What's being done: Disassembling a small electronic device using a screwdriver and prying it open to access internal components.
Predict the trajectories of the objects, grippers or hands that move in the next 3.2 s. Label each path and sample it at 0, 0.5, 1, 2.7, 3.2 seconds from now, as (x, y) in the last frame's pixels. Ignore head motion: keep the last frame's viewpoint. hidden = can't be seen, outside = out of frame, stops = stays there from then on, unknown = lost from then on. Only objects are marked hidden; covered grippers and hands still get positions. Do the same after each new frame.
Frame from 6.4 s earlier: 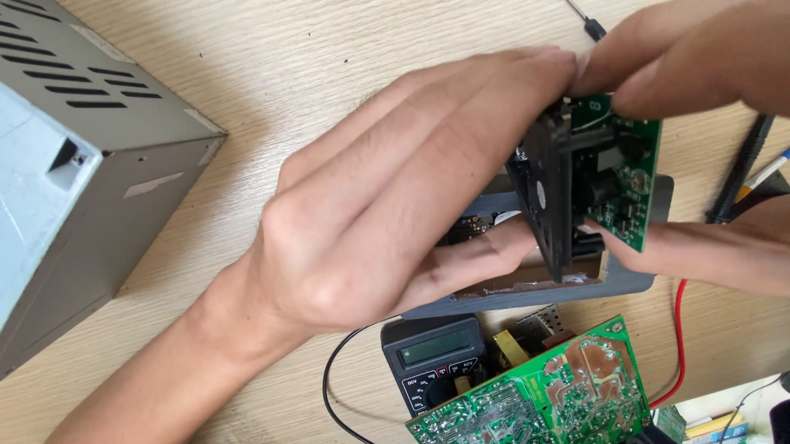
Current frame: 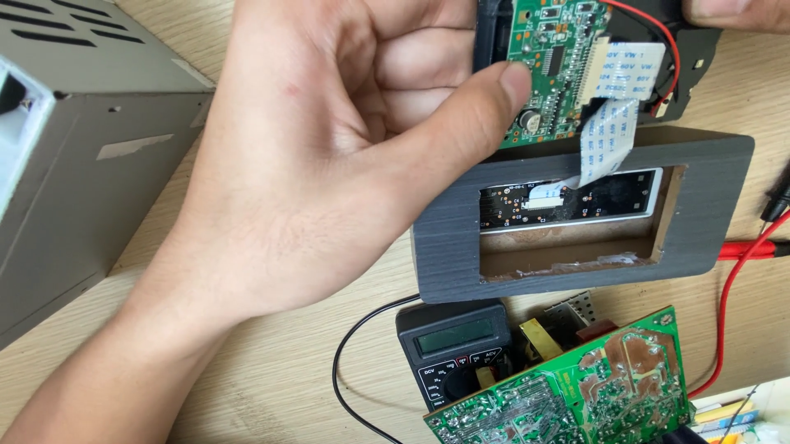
black plastic panel: hidden (638, 42) (662, 44) (585, 69) hidden
small green circuit board: hidden (584, 83) (634, 178) hidden hidden

